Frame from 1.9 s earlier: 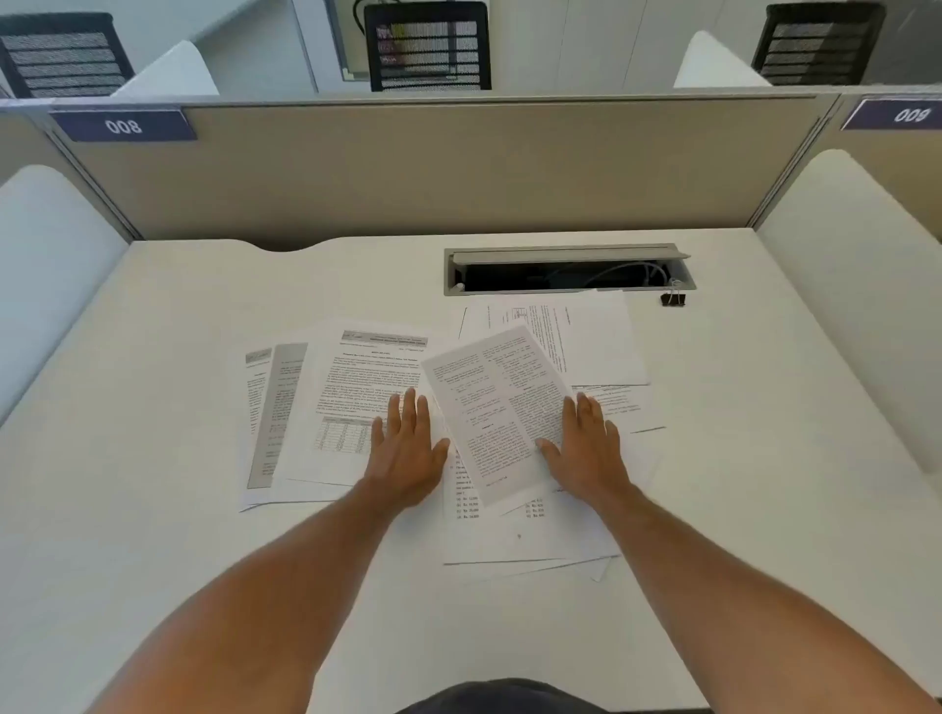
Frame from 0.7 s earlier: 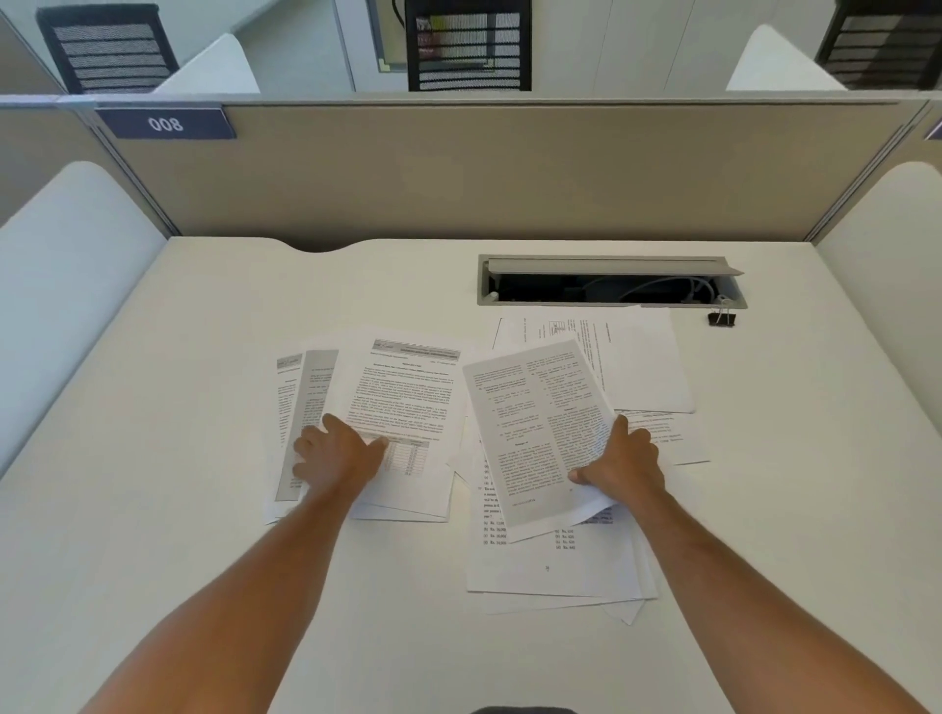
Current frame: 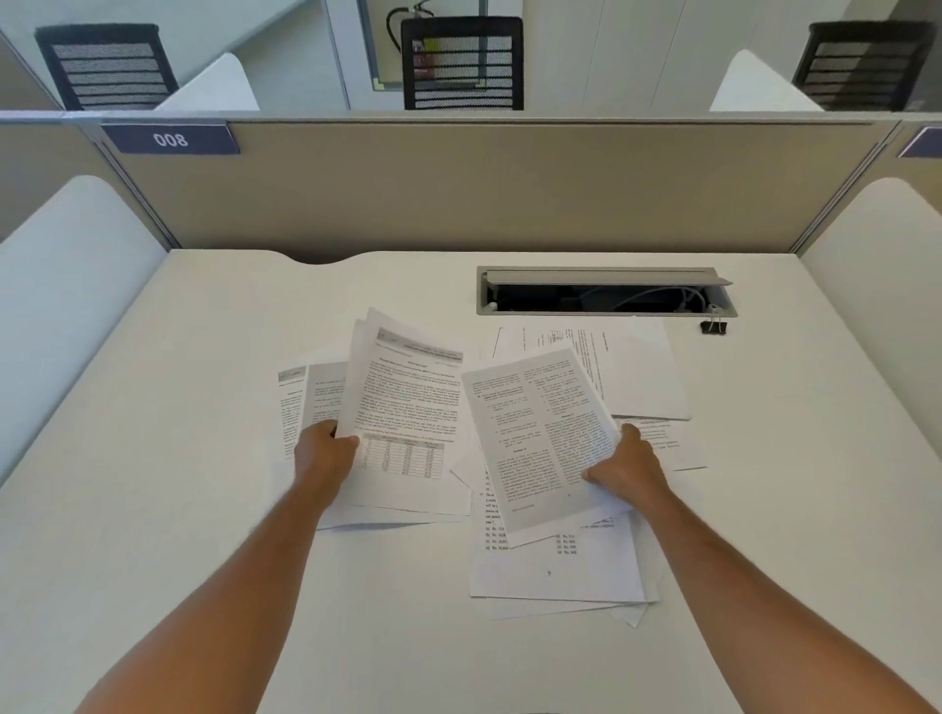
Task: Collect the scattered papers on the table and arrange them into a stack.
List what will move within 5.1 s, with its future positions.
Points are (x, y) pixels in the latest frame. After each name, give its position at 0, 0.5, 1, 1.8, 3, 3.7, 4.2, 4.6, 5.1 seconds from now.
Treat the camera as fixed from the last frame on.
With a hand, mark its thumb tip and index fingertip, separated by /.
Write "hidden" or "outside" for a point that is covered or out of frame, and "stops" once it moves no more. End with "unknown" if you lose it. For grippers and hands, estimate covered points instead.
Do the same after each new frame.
stack of printed papers: (408, 412) (391, 366) (473, 395) (466, 459) (478, 467) (456, 447) (453, 463) (449, 457) (436, 417)
white two-column text sheet: (545, 439) (558, 397) (566, 386) hidden hidden hidden hidden hidden hidden
multiple-choice question sheet: (552, 548) (552, 548) (552, 548) (568, 489) hidden hidden hidden hidden hidden
white sheet with short text and table: (606, 365) (606, 365) (606, 365) (606, 365) (606, 365) (608, 409) (601, 408) (602, 411) (579, 429)
left hand: (351, 443)/(358, 437) (347, 418)/(345, 397) (421, 432)/(423, 413) (425, 474)/(418, 452) (425, 473)/(422, 456) (411, 452)/(408, 434) (401, 475)/(403, 453) (395, 477)/(394, 452) (399, 455)/(398, 431)
right hand: (578, 475)/(619, 439) (614, 433)/(608, 430) (559, 438)/(554, 429) (563, 509)/(621, 483) (585, 445)/(573, 450) (580, 443)/(584, 436) (631, 423)/(672, 384) (642, 426)/(665, 400) (610, 455)/(611, 439)

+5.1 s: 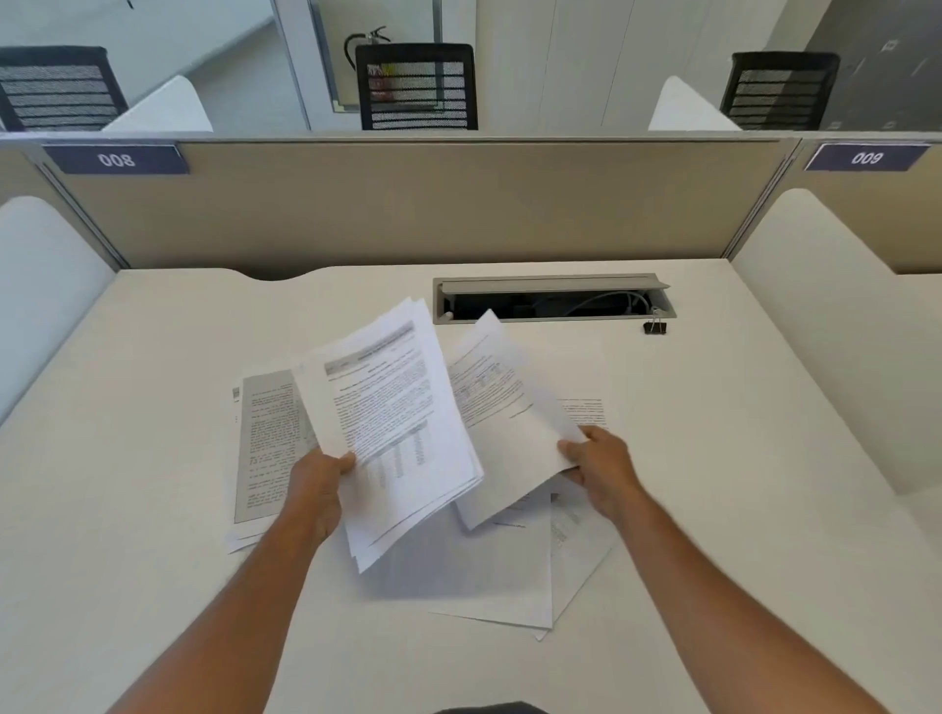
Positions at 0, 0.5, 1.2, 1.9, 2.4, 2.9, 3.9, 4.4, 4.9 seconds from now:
stack of printed papers: (390, 423) (427, 437) (416, 476) (442, 458) (410, 477) (409, 476) (428, 432) (416, 478) (417, 478)
white sheet with short text and table: (493, 559) (493, 559) (506, 500) (538, 502) hidden hidden hidden hidden hidden
white sheet with short text and table: (581, 405) (581, 405) (581, 405) (581, 405) (553, 426) (549, 417) (484, 397) hidden hidden
white sheet with header and table: (577, 542) (577, 542) (577, 542) (577, 542) (577, 542) (577, 542) (577, 542) (526, 509) (527, 506)
left hand: (355, 462)/(354, 439) (378, 459)/(375, 439) (364, 487)/(361, 466) (386, 474)/(392, 451) (357, 481)/(354, 462) (354, 486)/(352, 463) (378, 458)/(374, 433) (367, 490)/(366, 474) (365, 491)/(366, 466)
right hand: (559, 450)/(559, 434) (501, 502)/(490, 481) (501, 525)/(557, 481) (518, 453)/(509, 440) (576, 456)/(617, 456) (604, 459)/(620, 452) (541, 476)/(519, 461) (536, 493)/(573, 467) (535, 494)/(573, 464)

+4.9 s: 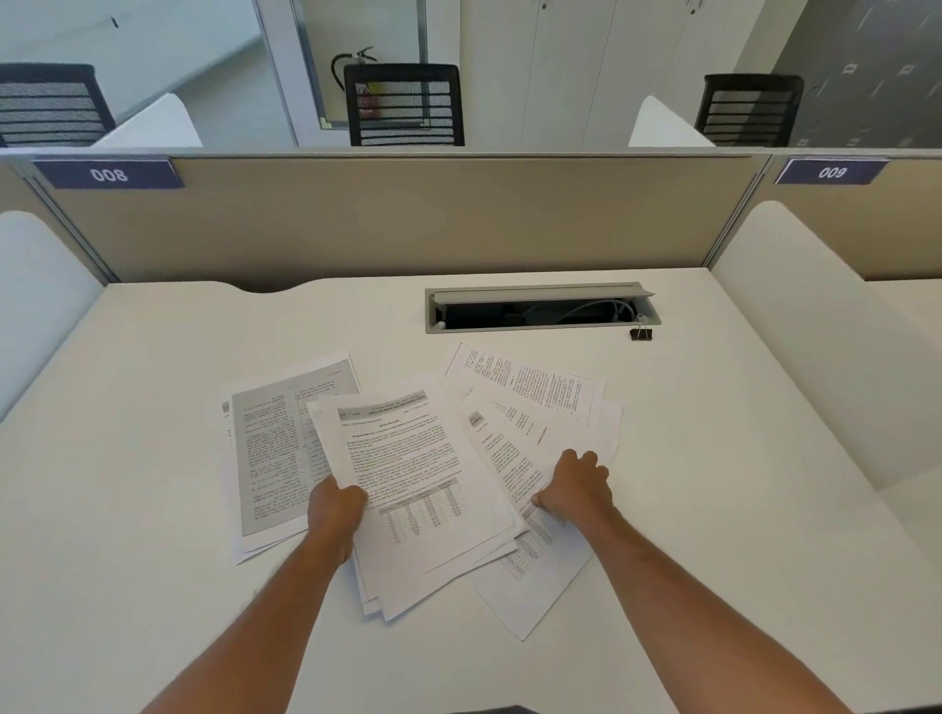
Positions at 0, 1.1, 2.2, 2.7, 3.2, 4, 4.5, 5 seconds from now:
stack of printed papers: (414, 484) (394, 473) (436, 456) (447, 472) (451, 467) (405, 437) (449, 486) (464, 485)
white sheet with header and table: (527, 501) (524, 442) (528, 457) hidden hidden hidden hidden hidden
left hand: (363, 498)/(362, 474) (352, 501)/(345, 484) (385, 489)/(384, 463) (405, 478)/(405, 453) (417, 494)/(411, 472) (385, 478)/(377, 453) (403, 500)/(406, 483) (418, 501)/(414, 491)
right hand: (530, 498)/(567, 467) (550, 428)/(562, 421) (516, 455)/(520, 448) (507, 456)/(504, 454) (523, 462)/(513, 468) (550, 447)/(581, 426) (519, 483)/(561, 456) (525, 465)/(550, 468)

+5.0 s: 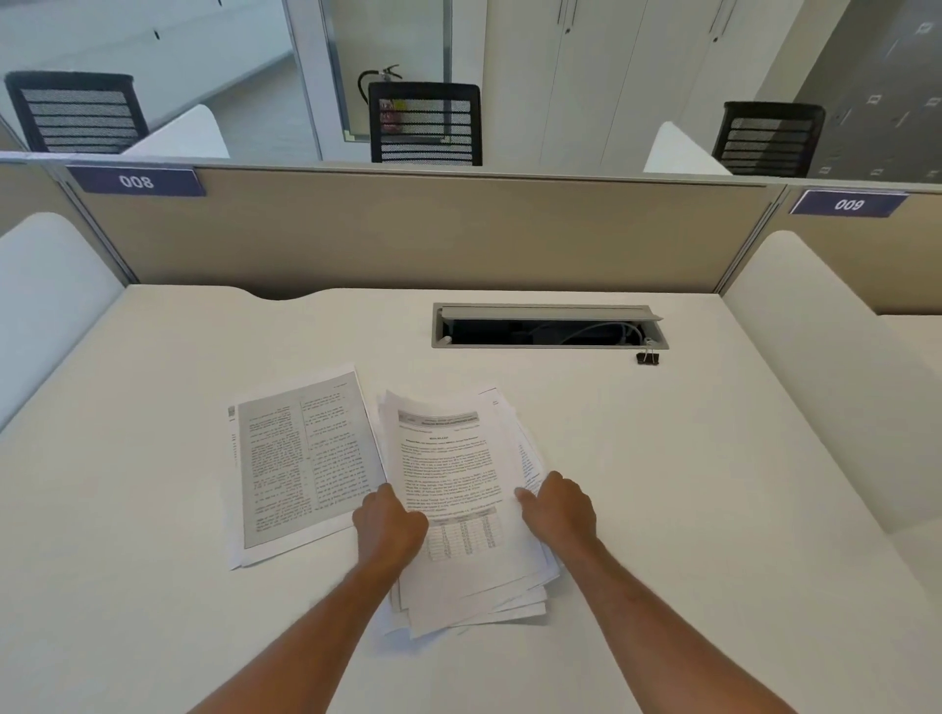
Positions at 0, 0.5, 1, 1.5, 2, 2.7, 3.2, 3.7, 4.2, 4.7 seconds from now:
stack of printed papers: (459, 504) (473, 512) (472, 518) (479, 505) (515, 456) (514, 449) (493, 475) (485, 470) (488, 462) (475, 460)
grey two-column printed sheets: (305, 461) (305, 461) (305, 461) (305, 461) (317, 444) (444, 556) (424, 561) (409, 557) (411, 517) (403, 521)
left hand: (411, 517)/(408, 507) (429, 513)/(424, 500) (411, 518)/(423, 498) (406, 507)/(420, 497) (368, 494)/(348, 466) (387, 517)/(401, 510) (395, 498)/(389, 475) (381, 512)/(384, 511) (399, 500)/(388, 500) (395, 513)/(386, 491)
right hand: (522, 486)/(547, 491) (534, 488)/(538, 490) (529, 495)/(530, 490) (530, 504)/(525, 486) (564, 483)/(563, 470) (564, 476)/(561, 462) (549, 476)/(551, 481) (564, 455)/(574, 479) (595, 426)/(603, 437) (650, 382)/(639, 373)

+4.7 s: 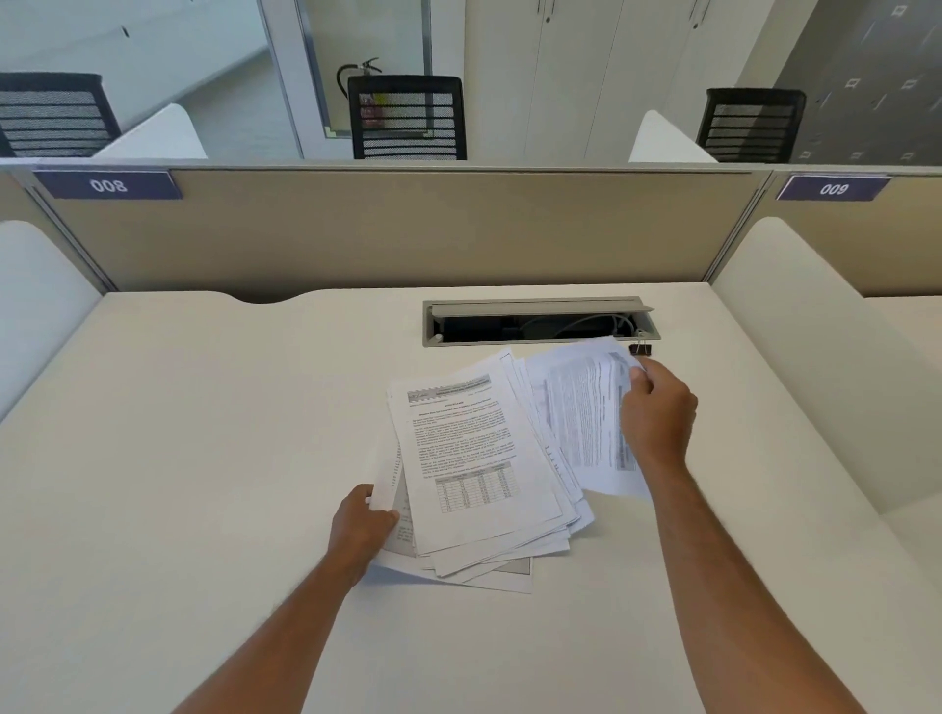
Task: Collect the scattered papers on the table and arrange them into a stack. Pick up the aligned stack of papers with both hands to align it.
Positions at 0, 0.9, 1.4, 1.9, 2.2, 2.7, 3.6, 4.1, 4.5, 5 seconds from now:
stack of printed papers: (471, 459) (474, 471) (477, 497) (464, 451) (472, 468) (470, 471) (469, 497) (457, 419) (469, 419) (470, 422)
left hand: (392, 517)/(382, 495) (393, 515)/(393, 486) (414, 395)/(422, 406) (397, 428)/(408, 423) (384, 486)/(372, 463) (402, 494)/(383, 470) (430, 537)/(436, 513) (403, 449)/(398, 422) (421, 458)/(395, 434) (423, 453)/(398, 430)
right hand: (645, 375)/(633, 366) (494, 516)/(477, 502) (525, 329)/(540, 283) (530, 459)/(524, 459) (539, 471)/(541, 481) (524, 472)/(559, 464) (515, 494)/(508, 481) (521, 449)/(517, 423) (521, 446)/(531, 420) (521, 439)/(531, 415)

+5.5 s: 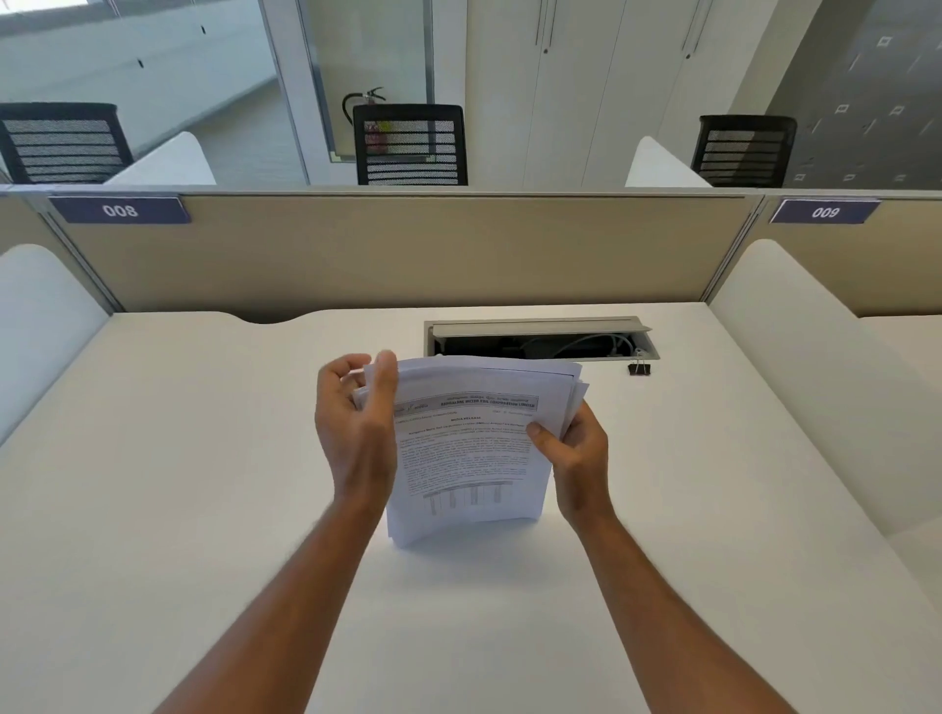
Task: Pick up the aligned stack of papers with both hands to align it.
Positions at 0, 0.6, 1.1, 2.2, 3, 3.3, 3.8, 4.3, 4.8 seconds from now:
stack of printed papers: (468, 446) (465, 449) (449, 437) (463, 428) (477, 453) (478, 471) (480, 470) (474, 453) (471, 454)
left hand: (383, 357)/(374, 365) (411, 438)/(404, 422) (407, 459)/(407, 443) (364, 434)/(371, 426) (411, 485)/(383, 457) (400, 492)/(380, 458) (403, 472)/(395, 458) (393, 492)/(396, 474) (366, 455)/(361, 450)
right hand: (531, 427)/(535, 399) (529, 443)/(524, 419) (530, 450)/(536, 449) (555, 435)/(552, 423) (543, 484)/(547, 457) (557, 488)/(550, 466) (554, 479)/(553, 451) (542, 486)/(541, 462) (543, 488)/(536, 468)

